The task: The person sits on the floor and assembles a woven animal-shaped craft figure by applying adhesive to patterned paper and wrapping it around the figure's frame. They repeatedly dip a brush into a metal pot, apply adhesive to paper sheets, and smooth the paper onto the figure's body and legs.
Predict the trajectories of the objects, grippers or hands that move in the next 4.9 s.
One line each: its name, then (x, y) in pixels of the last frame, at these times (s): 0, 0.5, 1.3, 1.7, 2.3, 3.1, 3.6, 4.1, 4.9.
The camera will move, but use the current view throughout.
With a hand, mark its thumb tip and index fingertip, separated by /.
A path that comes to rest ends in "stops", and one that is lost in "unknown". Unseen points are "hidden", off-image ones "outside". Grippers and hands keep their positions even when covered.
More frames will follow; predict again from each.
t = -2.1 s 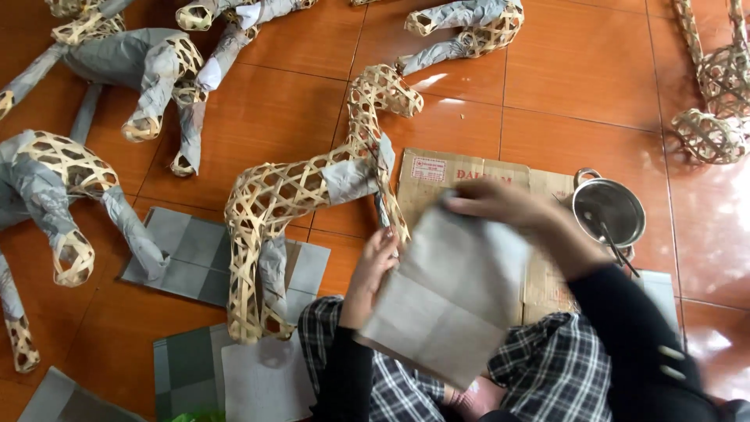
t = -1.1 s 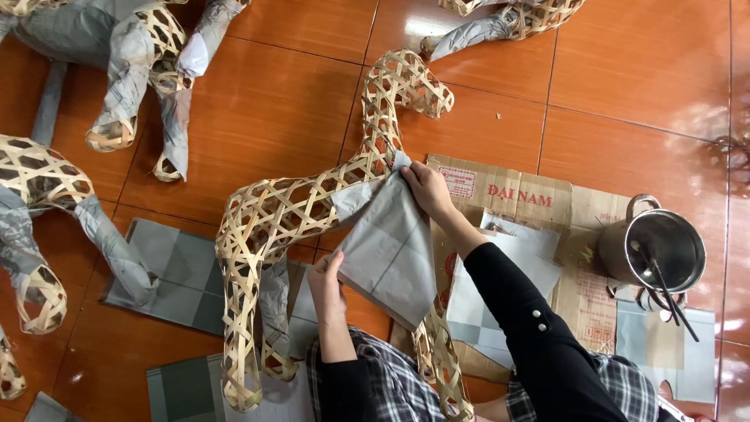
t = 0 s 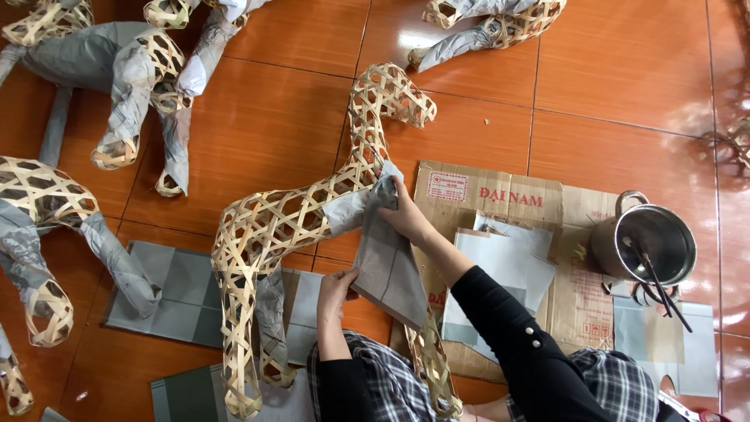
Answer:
woven bamboo horse figure: (305, 216) (305, 221) (305, 221) (300, 219) (300, 229) (301, 230) (300, 215) (296, 201) (286, 206)
gray checked paper sheet: (389, 258) (397, 268) (398, 267) (406, 259) (398, 255) (394, 255) (387, 239) (380, 238) (380, 238)
gray checked paper sheet: (492, 275) (492, 275) (492, 275) (492, 275) (492, 275) (492, 275) (492, 275) (492, 275) (492, 292)
dark long-handled glue brush: (653, 277) (653, 277) (653, 277) (653, 277) (653, 277) (653, 277) (653, 277) (662, 272) (673, 275)
left hand: (357, 269)/(361, 279) (367, 243)/(361, 231) (400, 226)/(375, 203) (402, 223)/(371, 207) (403, 233)/(372, 233) (380, 272)/(365, 257) (393, 227)/(388, 230) (404, 284)/(400, 276) (450, 317)/(444, 327)
right hand: (373, 209)/(389, 173) (377, 222)/(394, 181) (395, 292)/(404, 256) (448, 293)/(427, 303) (391, 268)/(397, 260) (404, 316)/(415, 282) (411, 303)/(398, 312) (657, 290)/(665, 283) (678, 302)/(664, 302)

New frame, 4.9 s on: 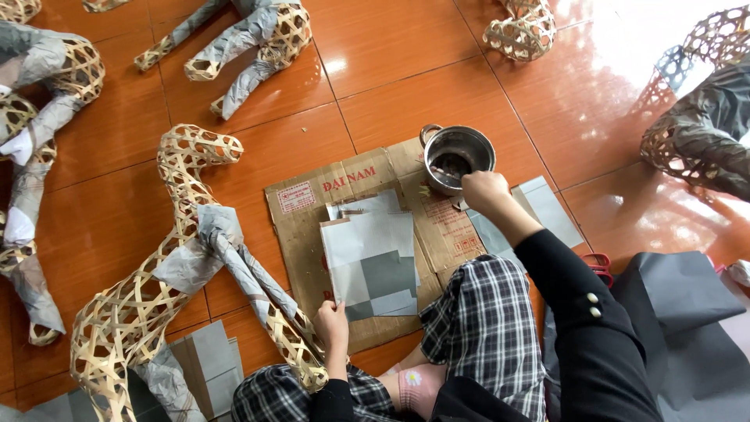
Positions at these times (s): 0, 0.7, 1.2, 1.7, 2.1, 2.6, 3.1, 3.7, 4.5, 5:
gray checked paper sheet: (371, 260) (368, 246) (366, 248) (368, 248) (370, 253) (367, 248) stops
dark long-handled glue brush: (464, 173) (384, 258) (333, 246) (345, 281) (359, 322) (384, 306) (390, 246) (462, 148) (431, 216) (347, 269)
left hand: (341, 301)/(340, 312) (343, 289)/(342, 289) (339, 289)/(342, 289) (341, 289)/(343, 288) (341, 289)/(341, 287) stops
right hand: (473, 192)/(470, 196) (419, 285)/(396, 260) (357, 278)/(344, 256) (375, 317)/(358, 290) (396, 361)/(376, 329) (400, 338)/(399, 321) (398, 269)/(395, 260) (477, 165)/(484, 165) (444, 233)/(448, 228) (380, 300)/(358, 280)

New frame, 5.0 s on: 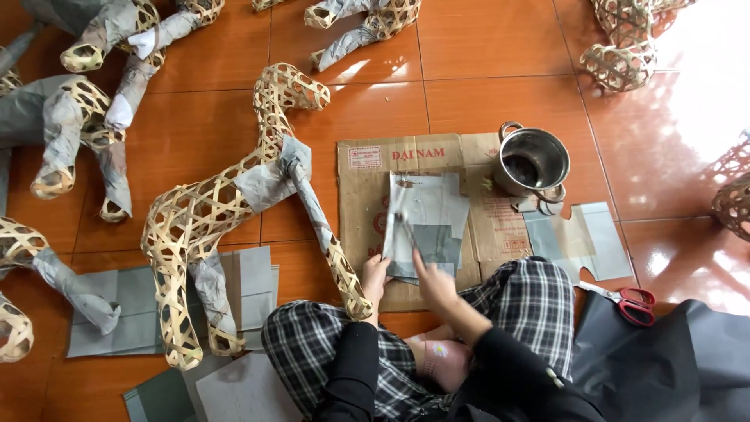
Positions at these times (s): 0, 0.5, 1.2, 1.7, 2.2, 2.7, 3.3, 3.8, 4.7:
woven bamboo horse figure: (225, 199) (225, 199) (225, 199) (225, 199) (225, 199) (225, 199) (225, 199) (225, 199) (233, 175)
gray checked paper sheet: (423, 225) (424, 227) (422, 225) (426, 221) (421, 229) (425, 226) (422, 218) (418, 234) (436, 295)
dark long-handled glue brush: (409, 234) (421, 229) (395, 211) (407, 278) (420, 251) (508, 176) (529, 186) stops
left hand: (389, 255)/(387, 251) (388, 256)/(385, 251) (383, 260)/(388, 253) (390, 258)/(391, 258) (387, 252)/(387, 250) (391, 247)/(393, 246) (395, 246)/(398, 246) (330, 311)/(336, 300) (168, 316)/(184, 297)
right hand: (429, 275)/(415, 249) (436, 278)/(427, 244) (413, 260)/(405, 224) (434, 339)/(417, 293) (445, 297)/(433, 261) (504, 218)/(503, 201) (451, 244)/(447, 229) (437, 239)/(437, 240) (439, 279)/(437, 275)

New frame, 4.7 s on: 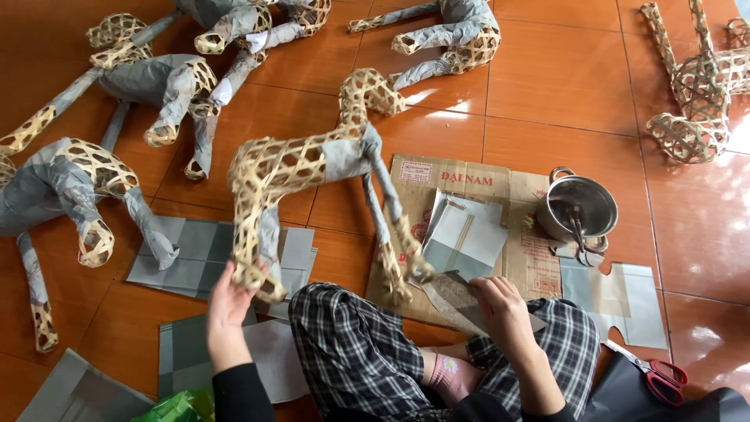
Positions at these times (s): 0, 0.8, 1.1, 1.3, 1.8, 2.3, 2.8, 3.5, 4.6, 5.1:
woven bamboo horse figure: (307, 162) (376, 167) stops
gray checked paper sheet: (469, 302) (499, 325) (459, 312) (421, 294) (385, 263) (385, 265) (381, 273) (379, 266) (368, 233) (374, 238)
left hand: (231, 263)/(244, 253) (403, 277)/(414, 270) (387, 291)/(389, 280) (359, 259)/(371, 259) (354, 234)/(339, 221) (363, 218)/(361, 203) (359, 215)/(360, 200) (349, 239)/(326, 230) (377, 235)/(351, 236) (388, 228)/(346, 229)
right hand: (474, 289)/(473, 285) (487, 325)/(462, 328) (431, 265)/(417, 250) (386, 235)/(374, 205) (360, 208)/(358, 174) (366, 208)/(354, 183) (363, 226)/(367, 204) (358, 212)/(366, 213) (377, 220)/(375, 236) (386, 241)/(383, 241)

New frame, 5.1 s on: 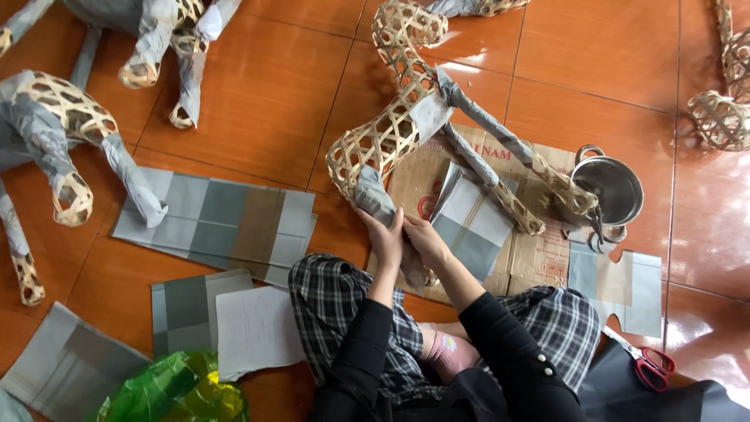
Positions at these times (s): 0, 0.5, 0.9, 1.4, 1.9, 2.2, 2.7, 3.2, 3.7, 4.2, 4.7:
woven bamboo horse figure: (396, 131) (401, 128) (403, 128) (402, 129) (403, 127) (406, 126) (404, 127) (404, 125) (382, 128) (317, 93) (319, 70)
gray checked paper sheet: (384, 213) (394, 227) (395, 228) (396, 225) (382, 203) (382, 199) (394, 222) (387, 203) (370, 217) (348, 171) (368, 132)
left hand: (402, 205)/(355, 201) (404, 204)/(374, 199) (407, 205)/(376, 201) (409, 201)/(370, 200) (400, 194)/(379, 202) (389, 193)/(392, 199) (373, 197)/(384, 206) (413, 211)/(403, 213) (383, 211)/(384, 222) (359, 156)/(361, 165) (357, 152)/(354, 154)
right hand: (397, 217)/(394, 215) (427, 251)/(424, 242) (407, 212)/(410, 217) (402, 212)/(405, 213) (395, 214)/(395, 215) (398, 238)/(394, 213) (425, 237)/(422, 219) (406, 255)/(403, 228) (414, 263)/(415, 231) (423, 254)/(423, 231) (433, 267)/(433, 244)

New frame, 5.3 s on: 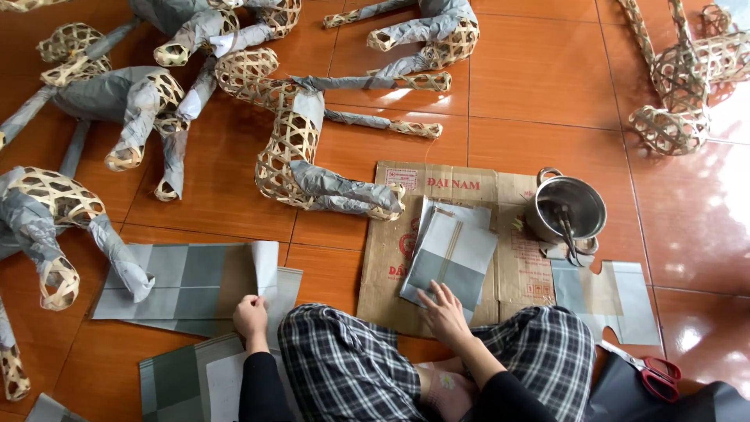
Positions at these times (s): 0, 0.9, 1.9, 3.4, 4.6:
dark long-handled glue brush: (567, 233) (567, 233) (567, 233) (574, 208) (507, 242)
long checked paper strip with brown band: (190, 281) (193, 275) (435, 248) (452, 256) (460, 262)
checked paper sheet with thin tan stripe: (449, 265) (444, 261) (458, 221) stops
left hand: (261, 294)/(259, 297) (241, 276)/(240, 275) (383, 289)/(384, 276) (373, 263)/(353, 261) (385, 270)/(384, 260)
right hand: (422, 314)/(417, 292) (425, 304)/(424, 301) (506, 268)/(522, 255) (579, 230)/(576, 234) (514, 277)/(503, 271)

